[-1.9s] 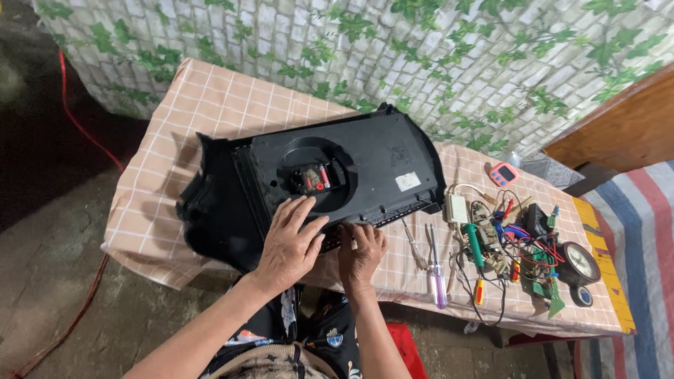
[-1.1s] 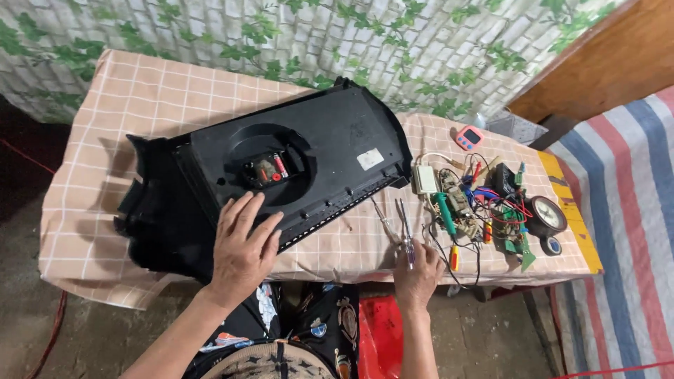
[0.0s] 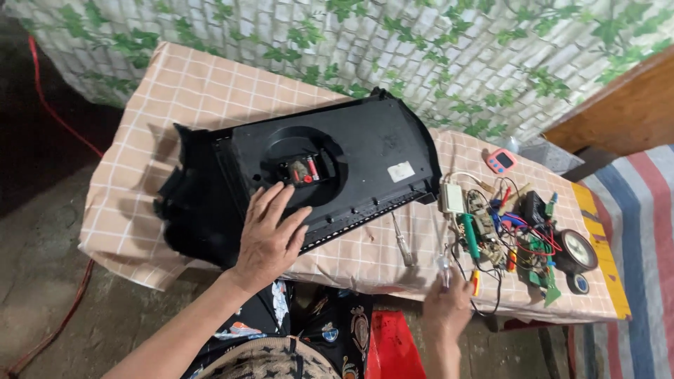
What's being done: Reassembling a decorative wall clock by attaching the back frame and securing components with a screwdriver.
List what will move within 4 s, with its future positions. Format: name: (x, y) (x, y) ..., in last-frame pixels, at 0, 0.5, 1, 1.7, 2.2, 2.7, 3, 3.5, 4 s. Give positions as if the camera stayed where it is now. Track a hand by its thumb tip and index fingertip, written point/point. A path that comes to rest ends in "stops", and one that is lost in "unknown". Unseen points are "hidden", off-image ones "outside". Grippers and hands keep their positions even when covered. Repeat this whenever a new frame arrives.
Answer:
purple-handled screwdriver: (444, 265) (364, 242) (340, 222) (339, 220) (341, 216) (335, 211) stops
left hand: (304, 225)/(307, 208) (354, 234)/(347, 227) (354, 217)/(350, 217) (353, 213)/(351, 214) stops
right hand: (440, 276)/(451, 268) (378, 239)/(378, 229) (369, 218)/(366, 200) (367, 214)/(367, 196) (367, 200)/(378, 195) (366, 203)/(370, 189) (367, 200)/(373, 187) stops

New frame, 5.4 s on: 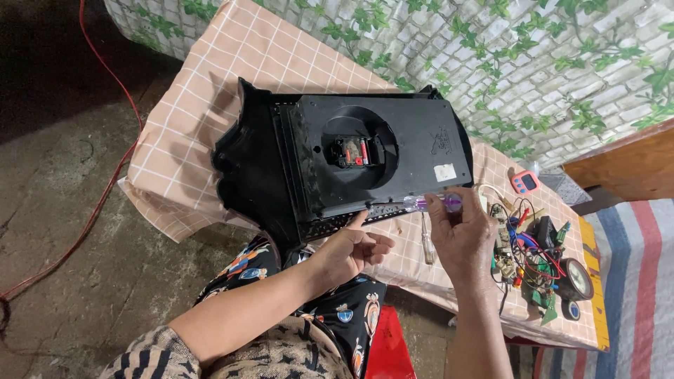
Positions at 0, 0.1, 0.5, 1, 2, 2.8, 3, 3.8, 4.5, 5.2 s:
right hand: (432, 194)/(445, 197) (432, 189)/(445, 195) (428, 204)/(436, 191) (427, 200)/(439, 197) (425, 197)/(432, 196) (421, 187)/(438, 186) (417, 207)/(426, 192) (428, 216)/(434, 186) (433, 219)/(425, 193) (427, 208)/(423, 184)

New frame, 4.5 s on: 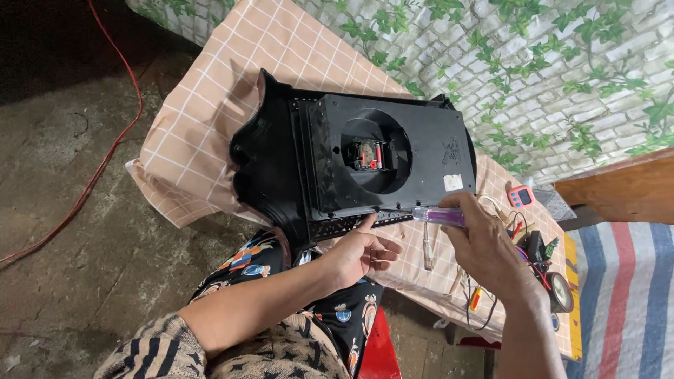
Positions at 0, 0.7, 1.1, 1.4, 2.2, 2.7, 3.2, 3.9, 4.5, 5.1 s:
right hand: (448, 229)/(443, 203) (443, 218)/(442, 194) (446, 216)/(461, 210) (446, 225)/(449, 203) (437, 207)/(456, 208) (437, 218)/(441, 205) (446, 226)/(443, 203) (444, 228)/(442, 208) (435, 205)/(445, 189) (446, 215)/(452, 188)

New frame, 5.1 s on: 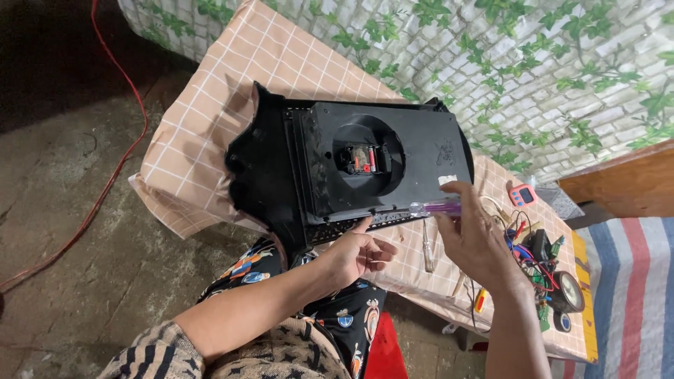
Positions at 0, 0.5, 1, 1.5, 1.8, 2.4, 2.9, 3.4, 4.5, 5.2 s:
purple-handled screwdriver: (422, 210) (422, 203) (419, 205) (410, 202) (421, 203) (424, 203) (431, 203) (426, 202) (430, 202) (421, 198)
left hand: (376, 249)/(365, 220) (370, 247)/(360, 218) (362, 252)/(356, 218) (394, 214)/(398, 197) (396, 211)/(401, 201) (399, 212)/(410, 201) (403, 211)/(411, 198) (410, 211)/(421, 201) (417, 211)/(429, 202) (417, 210)/(430, 193)
right hand: (441, 215)/(445, 188) (426, 195)/(438, 174) (419, 189)/(440, 193) (410, 192)/(418, 187) (425, 198)/(424, 185) (425, 201)/(424, 181) (435, 199)/(430, 177) (435, 204)/(428, 186) (435, 201)/(432, 185) (425, 195)/(434, 189)

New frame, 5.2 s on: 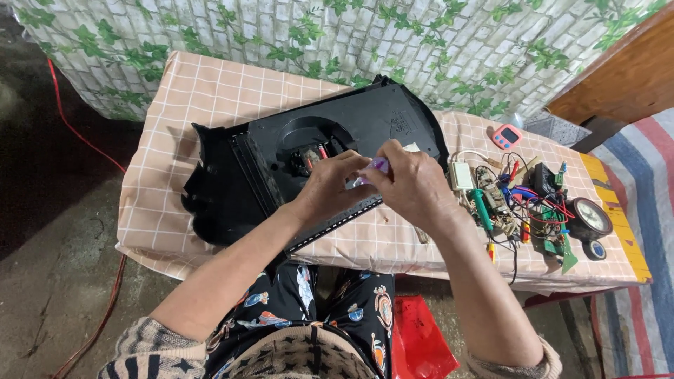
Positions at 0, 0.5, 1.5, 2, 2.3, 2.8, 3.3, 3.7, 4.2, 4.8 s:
black decorative wall clock: (317, 165) (317, 165) (317, 165) (317, 165) (317, 165) (317, 165) (317, 165) (314, 167) (317, 171) (326, 179)
purple-handled screwdriver: (365, 176) (363, 175) (359, 173) (371, 187) (477, 227) (454, 237) (442, 230) stops
left hand: (372, 188)/(378, 168) (368, 187)/(371, 172) (364, 185)/(372, 175) (372, 207)/(374, 170) (289, 155)/(265, 121) (271, 154)/(240, 130) (249, 146)/(217, 126) (261, 124)/(243, 111) (275, 123)/(262, 124) (270, 137)/(266, 149)
right hand: (371, 172)/(380, 163) (369, 168)/(376, 160) (367, 172)/(367, 156) (377, 184)/(386, 170) (506, 236)/(506, 236) (455, 251)/(462, 252) (451, 246)/(459, 240) (386, 209)/(388, 206) (381, 185)/(376, 192) (402, 177)/(396, 175)

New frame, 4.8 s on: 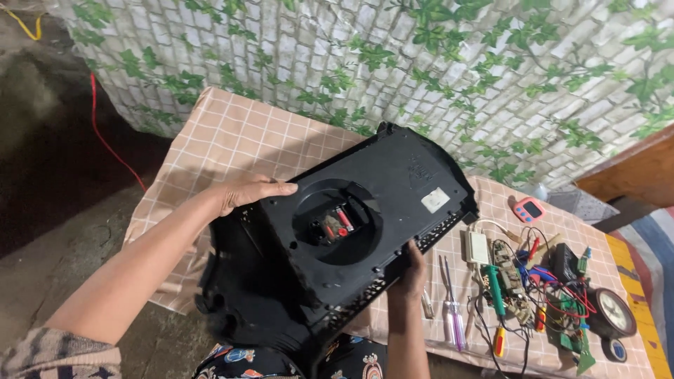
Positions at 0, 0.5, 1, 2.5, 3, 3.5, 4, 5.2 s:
black decorative wall clock: (336, 234) (364, 239) (378, 245) (397, 242) (372, 236) (348, 234) (302, 233) (282, 228)
left hand: (288, 186)/(282, 194) (322, 205)/(317, 213) (344, 216)/(332, 216) (347, 245)/(357, 257) (345, 182)/(343, 171) (327, 176)/(326, 169) (258, 170)/(294, 171) (250, 193)/(256, 184)
right hand: (413, 240)/(407, 236) (448, 222)/(440, 227) (457, 215)/(452, 222) (437, 171)/(448, 176) (405, 159)/(420, 156) (364, 146)/(386, 160) (325, 143)/(349, 163) (224, 178)/(258, 170)

